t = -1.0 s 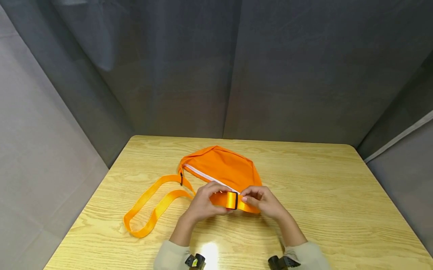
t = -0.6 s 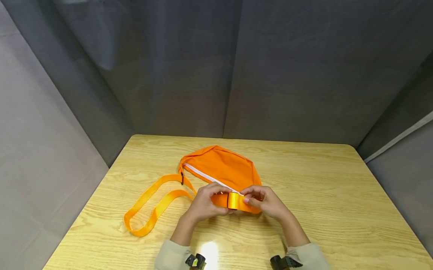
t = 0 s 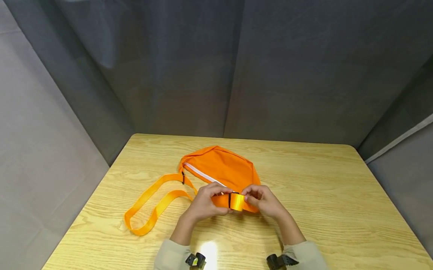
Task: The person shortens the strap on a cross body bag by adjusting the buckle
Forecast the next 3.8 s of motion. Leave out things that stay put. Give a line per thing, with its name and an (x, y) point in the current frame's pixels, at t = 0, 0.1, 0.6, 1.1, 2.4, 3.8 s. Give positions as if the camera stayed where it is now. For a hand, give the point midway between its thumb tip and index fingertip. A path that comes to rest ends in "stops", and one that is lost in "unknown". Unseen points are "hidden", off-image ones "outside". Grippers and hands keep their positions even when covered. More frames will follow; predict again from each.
left hand: (238, 200) (237, 199) (239, 200) (237, 199) (229, 198) unknown

